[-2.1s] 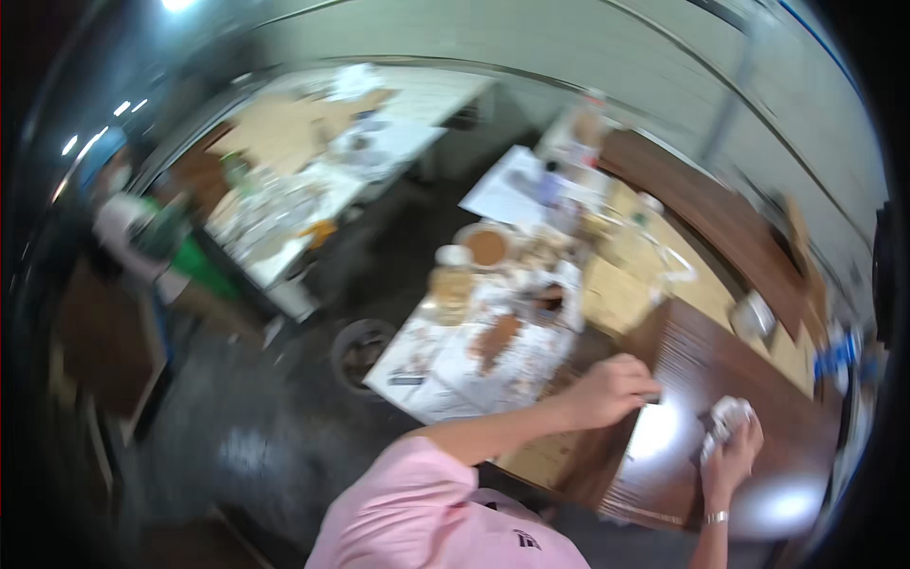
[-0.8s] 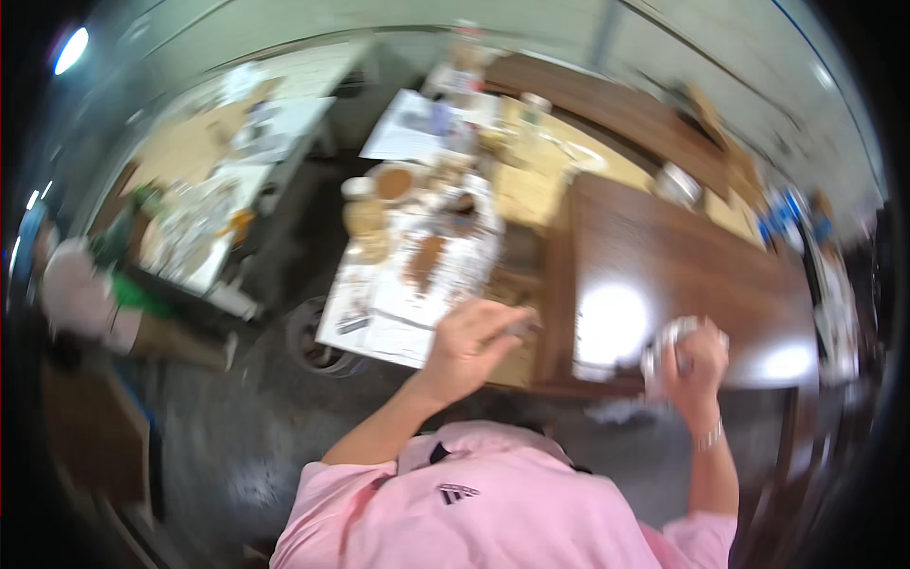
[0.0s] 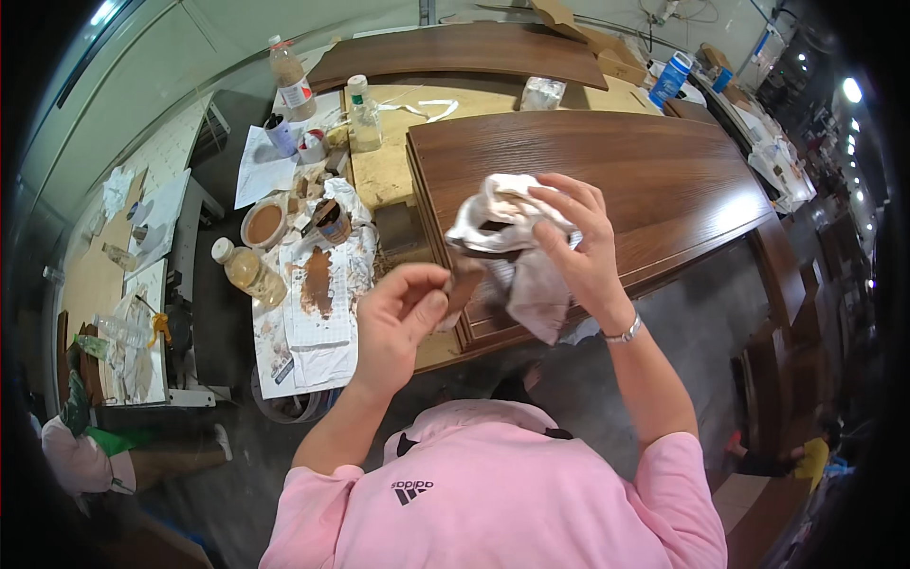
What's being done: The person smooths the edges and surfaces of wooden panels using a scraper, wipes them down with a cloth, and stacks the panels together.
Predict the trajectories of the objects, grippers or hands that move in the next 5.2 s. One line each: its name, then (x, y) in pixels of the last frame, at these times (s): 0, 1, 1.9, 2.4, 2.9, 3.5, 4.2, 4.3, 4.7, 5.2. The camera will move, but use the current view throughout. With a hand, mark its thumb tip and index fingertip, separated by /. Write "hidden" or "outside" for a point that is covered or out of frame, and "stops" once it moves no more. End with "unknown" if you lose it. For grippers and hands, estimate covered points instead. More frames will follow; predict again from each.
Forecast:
white cloth rag: (509, 242) (370, 212) (459, 262) (402, 104) (383, 130) (373, 284) (407, 229) (427, 227) (499, 165) (605, 149)
small brown-grey scraper block: (458, 289) (630, 219) (624, 233) (611, 253) (615, 257) (404, 129) (455, 125) (477, 120) (606, 112) (696, 125)
left hand: (441, 297)/(445, 279) (364, 228)/(372, 203) (449, 276)/(459, 256) (411, 95)/(397, 92) (389, 115)/(370, 108) (379, 282)/(362, 263) (410, 232)/(395, 206) (426, 234)/(419, 204) (498, 170)/(496, 140) (608, 160)/(610, 131)
right hand: (540, 223)/(540, 194) (627, 223)/(623, 220) (625, 236)/(622, 229) (609, 260)/(608, 251) (616, 266)/(613, 259) (410, 131)/(416, 130) (457, 128)/(466, 132) (479, 123)/(488, 125) (604, 117)/(610, 121) (697, 126)/(699, 128)

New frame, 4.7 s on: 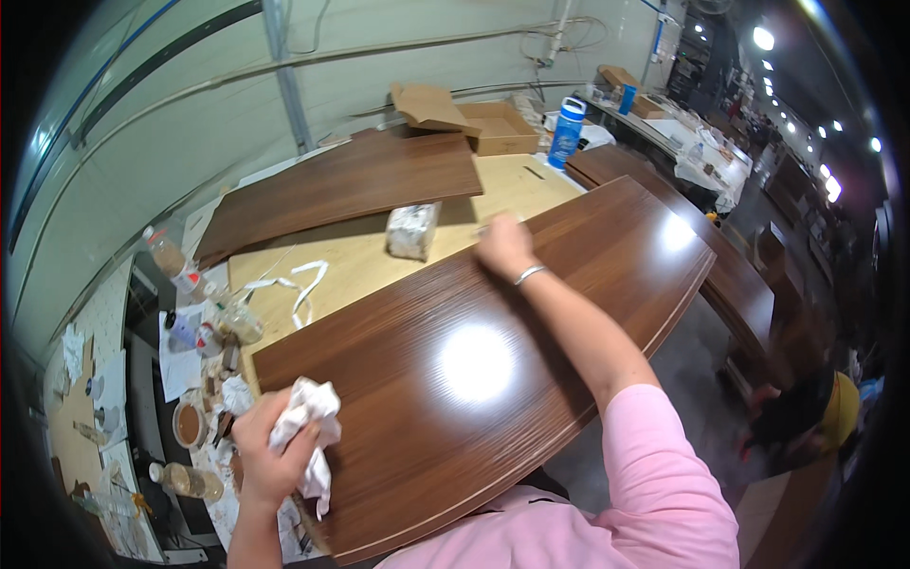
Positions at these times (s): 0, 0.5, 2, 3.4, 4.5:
white cloth rag: (310, 422) (467, 304) (450, 314) (443, 317) (434, 313)
small brown-grey scraper block: (481, 230) (603, 183) (624, 178) (621, 178) (701, 257)
left hand: (312, 427)/(301, 395) (482, 308)/(475, 272) (461, 314)/(459, 285) (457, 314)/(453, 286) (443, 310)/(442, 284)
right hand: (479, 239)/(489, 239) (604, 184)/(608, 184) (623, 178)/(626, 178) (618, 179)/(617, 178) (705, 262)/(699, 253)

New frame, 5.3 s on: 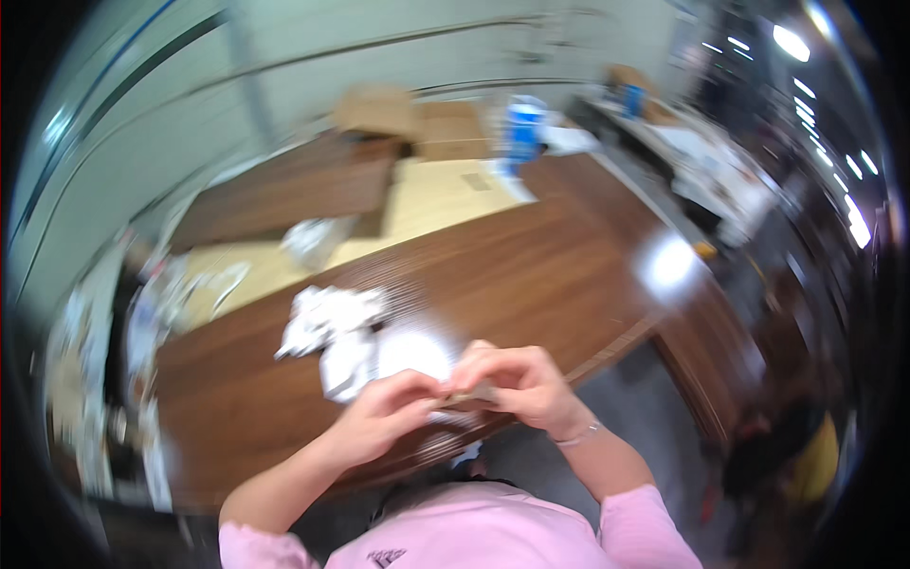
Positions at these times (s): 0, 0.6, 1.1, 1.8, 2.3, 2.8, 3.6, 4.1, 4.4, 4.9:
white cloth rag: (336, 330) (336, 330) (336, 330) (336, 330) (336, 330) (336, 330) (509, 291) (522, 281) stops
small brown-grey scraper block: (464, 397) (137, 441) (172, 425) (172, 430) (146, 390) (248, 419) (663, 237) (621, 220) (584, 214) (569, 194)
glossy dark wooden panel: (419, 334) (419, 334) (419, 334) (419, 334) (419, 334) (419, 334) (463, 320) (514, 299) stops
left hand: (431, 408)/(445, 394) (144, 445)/(136, 438) (178, 436)/(173, 426) (175, 441)/(174, 436) (138, 399)/(143, 393) (232, 410)/(255, 412) (486, 313)/(482, 267) (505, 296)/(502, 264) (508, 296)/(504, 264) (509, 302)/(504, 270)
right hand: (482, 403)/(456, 387) (390, 421)/(371, 386) (402, 412)/(389, 386) (401, 412)/(391, 386) (381, 413)/(369, 388) (251, 440)/(246, 411) (664, 244)/(661, 229) (624, 228)/(619, 217) (587, 219)/(579, 208) (572, 198)/(565, 189)

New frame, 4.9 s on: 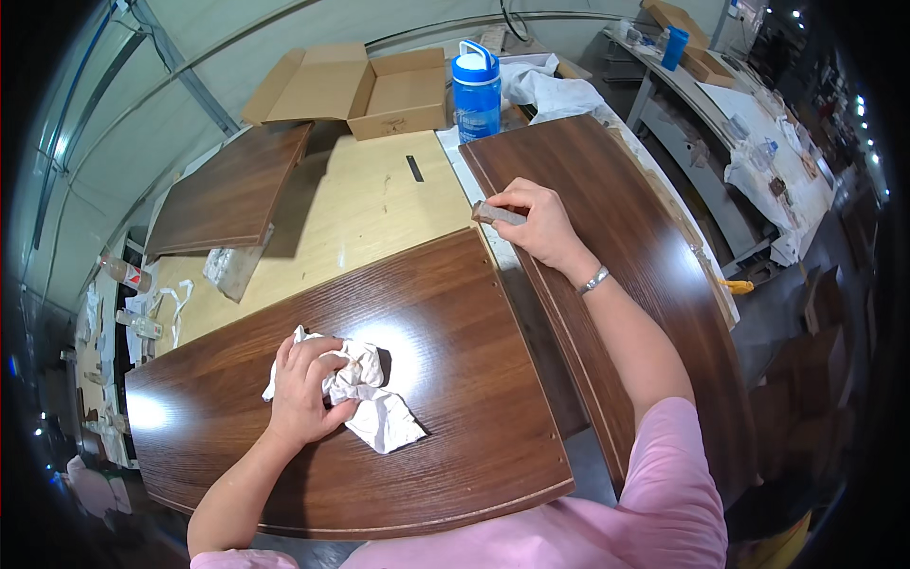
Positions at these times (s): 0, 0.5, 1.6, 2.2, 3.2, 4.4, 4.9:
white cloth rag: (358, 387) (357, 385) (375, 396) (375, 396) (420, 403) (398, 349) (373, 357)
small brown-grey scraper block: (496, 215) (497, 213) (542, 465) (537, 465) (567, 445) (597, 482) (554, 494)
left hand: (353, 398)/(340, 365) (353, 399)/(341, 365) (407, 311)/(402, 295) (447, 226)/(466, 218) (434, 432)/(454, 383) (410, 362)/(404, 328) unknown
right hand: (500, 222)/(491, 205) (501, 222)/(493, 206) (542, 482)/(542, 453) (533, 479)/(542, 451) (565, 466)/(567, 437) (591, 492)/(593, 472) (550, 497)/(564, 486)

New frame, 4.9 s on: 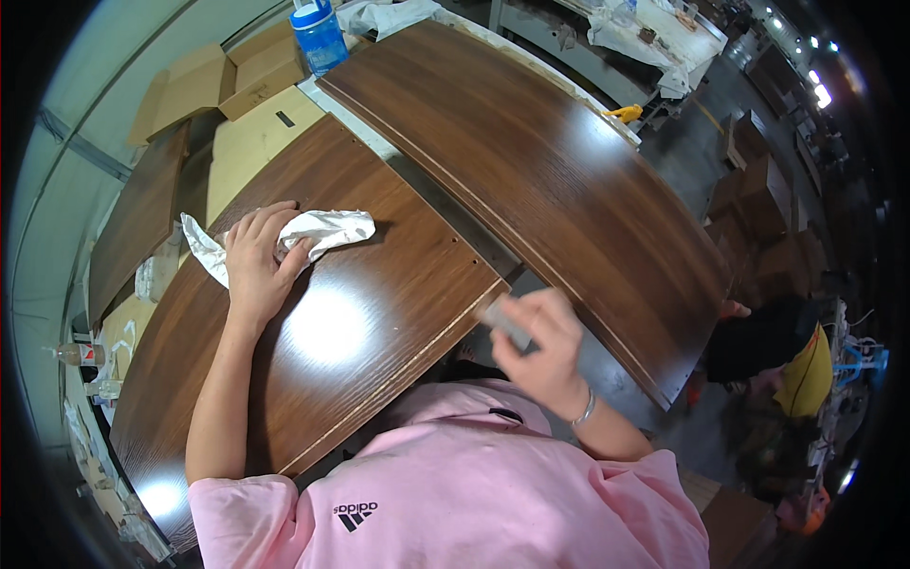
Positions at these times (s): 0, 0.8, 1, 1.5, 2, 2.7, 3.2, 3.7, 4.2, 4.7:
white cloth rag: (278, 261) (256, 292) (267, 266) (541, 349) (467, 323) (531, 202) (162, 322) (175, 328) (176, 323) (167, 369)
small brown-grey scraper block: (502, 321) (447, 367) (432, 410) (655, 409) (565, 329) (560, 375) (458, 332) (442, 346) (292, 473) (342, 423)
glossy dark wooden panel: (296, 320) (275, 339) (268, 350) (248, 387) (248, 387) (248, 387) (272, 327) (271, 332) (287, 311) (268, 307)
right hand: (502, 332)/(504, 303) (446, 369)/(444, 357) (434, 417)/(435, 398) (645, 418)/(660, 405) (558, 342)/(575, 325) (550, 382)/(563, 369) (451, 338)/(456, 322) (435, 354)/(441, 343) (295, 473)/(287, 467) (339, 425)/(339, 415)

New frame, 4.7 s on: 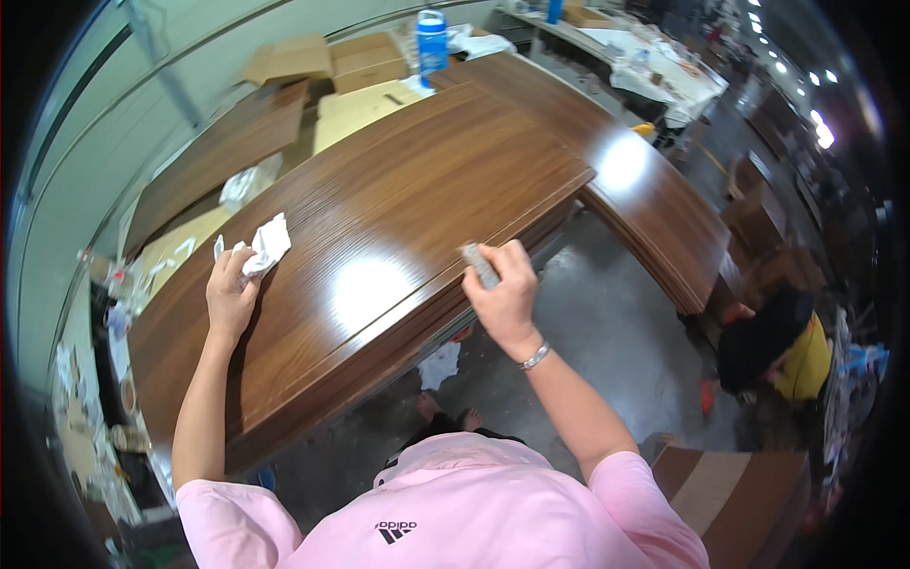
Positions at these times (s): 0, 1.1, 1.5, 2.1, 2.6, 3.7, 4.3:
white cloth rag: (264, 245) (174, 341) (177, 348) (179, 349) (221, 428) (178, 425) (165, 458)
small brown-grey scraper block: (479, 265) (267, 419) (178, 485) (251, 465) (499, 508) (262, 269) (267, 274)
left hand: (252, 274)/(249, 255) (180, 360)/(174, 344) (186, 363)/(180, 351) (188, 367)/(182, 353) (228, 449)/(238, 428) (195, 441)/(165, 425) (158, 478)/(149, 464)
right hand: (472, 271)/(482, 251) (270, 423)/(269, 414) (191, 491)/(178, 483) (254, 470)/(250, 460) (497, 512)/(502, 515) (256, 270)/(267, 273) (265, 278)/(271, 279)

